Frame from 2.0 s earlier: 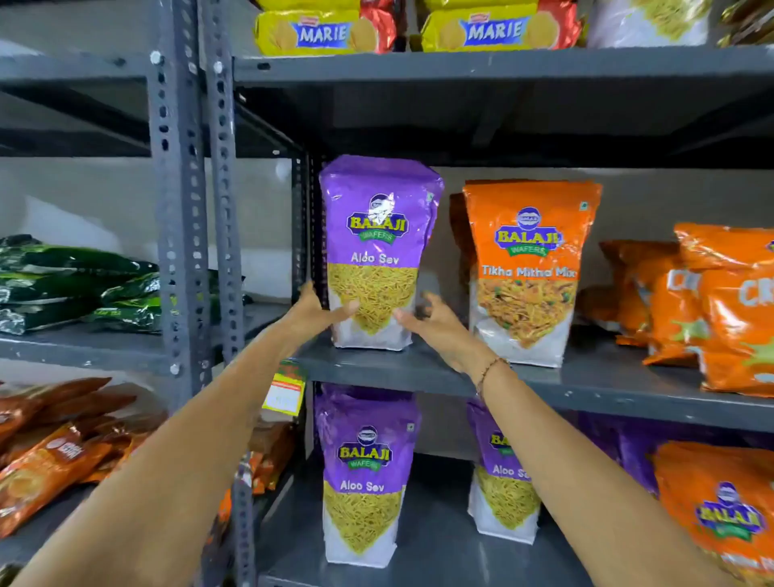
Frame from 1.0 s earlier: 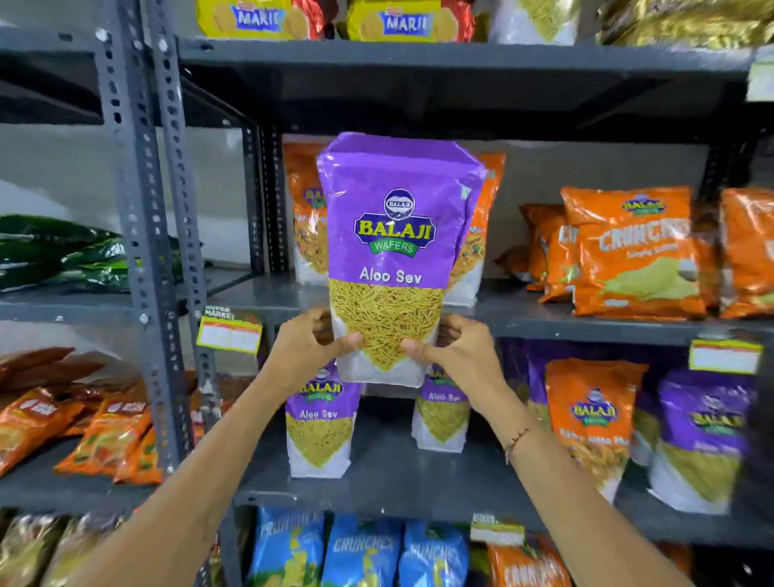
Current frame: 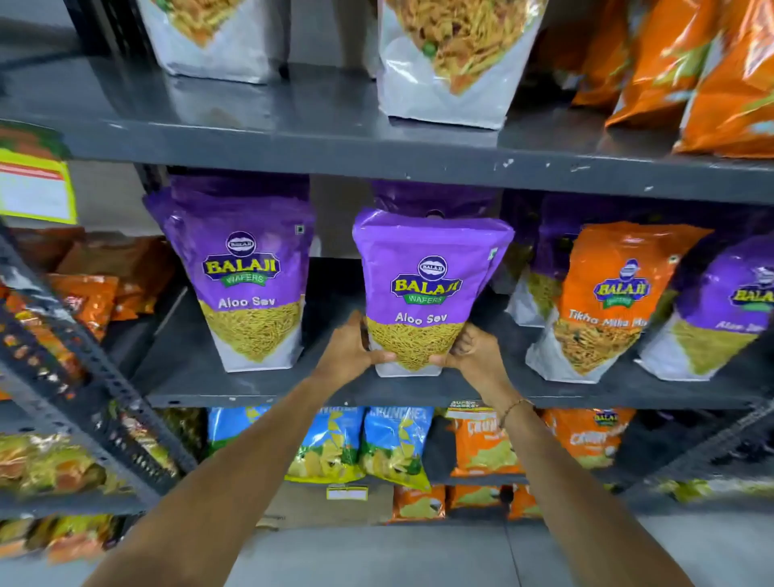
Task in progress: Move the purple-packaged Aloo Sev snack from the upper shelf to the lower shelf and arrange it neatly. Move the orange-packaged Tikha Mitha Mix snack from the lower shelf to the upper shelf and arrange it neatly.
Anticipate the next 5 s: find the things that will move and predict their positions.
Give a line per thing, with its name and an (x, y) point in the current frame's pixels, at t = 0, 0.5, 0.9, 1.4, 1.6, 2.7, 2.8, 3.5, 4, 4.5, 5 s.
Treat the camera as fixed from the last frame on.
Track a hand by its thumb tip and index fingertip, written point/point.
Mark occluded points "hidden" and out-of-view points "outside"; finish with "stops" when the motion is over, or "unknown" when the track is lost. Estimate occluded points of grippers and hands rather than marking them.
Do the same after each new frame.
purple Aloo Sev packet: (423, 297) (430, 286) (439, 289) (451, 292) (451, 294) (456, 271) stops
orange Tikha Mitha Mix packet: (611, 303) (611, 303) (611, 303) (611, 303) (611, 303) (584, 305) (583, 312) (492, 201) outside outside outside
left hand: (396, 358)/(376, 322) (404, 347)/(380, 323) (411, 349)/(388, 326) (411, 351)/(389, 326) (400, 347)/(378, 331) (580, 364)/(547, 338) (577, 373)/(545, 348) (467, 391)/(439, 335) outside (133, 38)/(128, 7) (131, 34)/(131, 6)
right hand: (431, 365)/(439, 332) (438, 356)/(444, 329) (443, 358)/(451, 328) (444, 359)/(451, 326) (453, 356)/(470, 323) (598, 375)/(603, 351) (596, 382)/(605, 359) (535, 400)/(561, 349) outside (211, 41)/(246, 17) (212, 49)/(254, 26)

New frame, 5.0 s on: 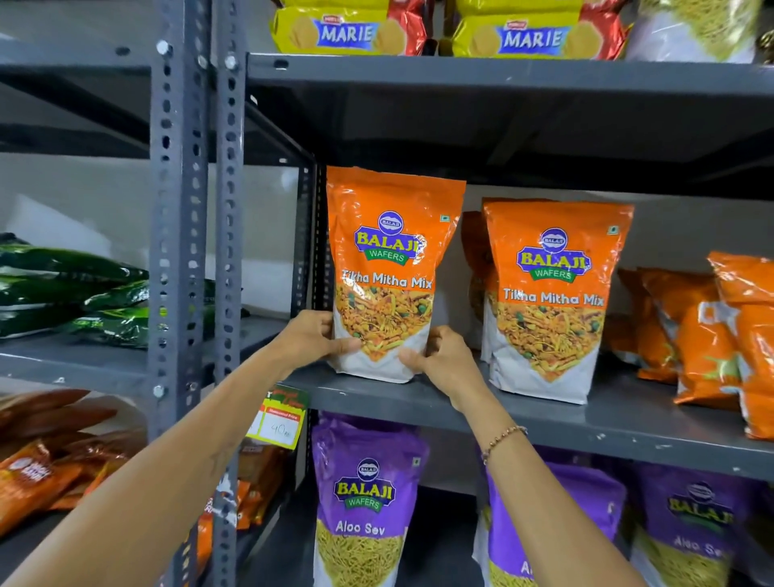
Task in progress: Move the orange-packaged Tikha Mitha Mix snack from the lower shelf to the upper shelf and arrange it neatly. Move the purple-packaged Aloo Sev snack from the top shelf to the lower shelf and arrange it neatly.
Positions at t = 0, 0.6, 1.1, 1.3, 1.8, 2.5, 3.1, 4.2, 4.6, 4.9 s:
orange Tikha Mitha Mix packet: (387, 275) (371, 279) stops
purple Aloo Sev packet: (694, 29) (694, 29) (694, 29) outside outside outside (746, 263) outside (722, 586) (720, 584)
left hand: (361, 345)/(359, 329) (455, 266)/(459, 263) (698, 56)/(686, 18) (721, 12)/(710, 11) (686, 25)/(664, 42) outside (730, 391)/(719, 360) outside outside outside
right hand: (398, 351)/(418, 336) (509, 265)/(505, 259) outside outside/(765, 45) (761, 10)/(760, 26) outside outside outside outside outside

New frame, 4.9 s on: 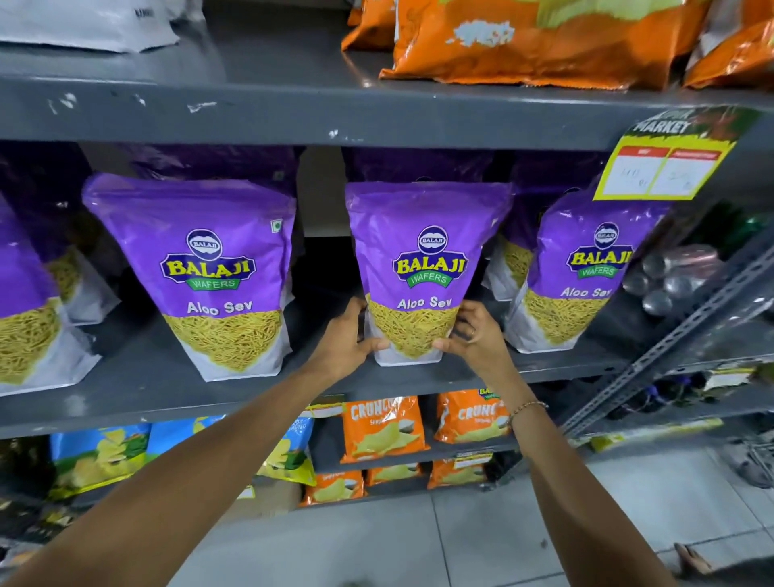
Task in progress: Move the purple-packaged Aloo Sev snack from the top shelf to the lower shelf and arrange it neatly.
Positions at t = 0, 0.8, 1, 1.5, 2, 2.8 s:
purple Aloo Sev packet: (24, 303) (24, 303) (24, 303) (24, 303) (24, 303) (7, 288)
left hand: (390, 339)/(372, 302) (373, 340)/(356, 320) (271, 362)/(279, 384) (227, 371)/(203, 333) (131, 362)/(137, 363) outside
right hand: (432, 344)/(450, 307) (448, 340)/(471, 315) (374, 374)/(375, 372) (248, 377)/(265, 328) (260, 387)/(258, 387) (34, 387)/(65, 351)

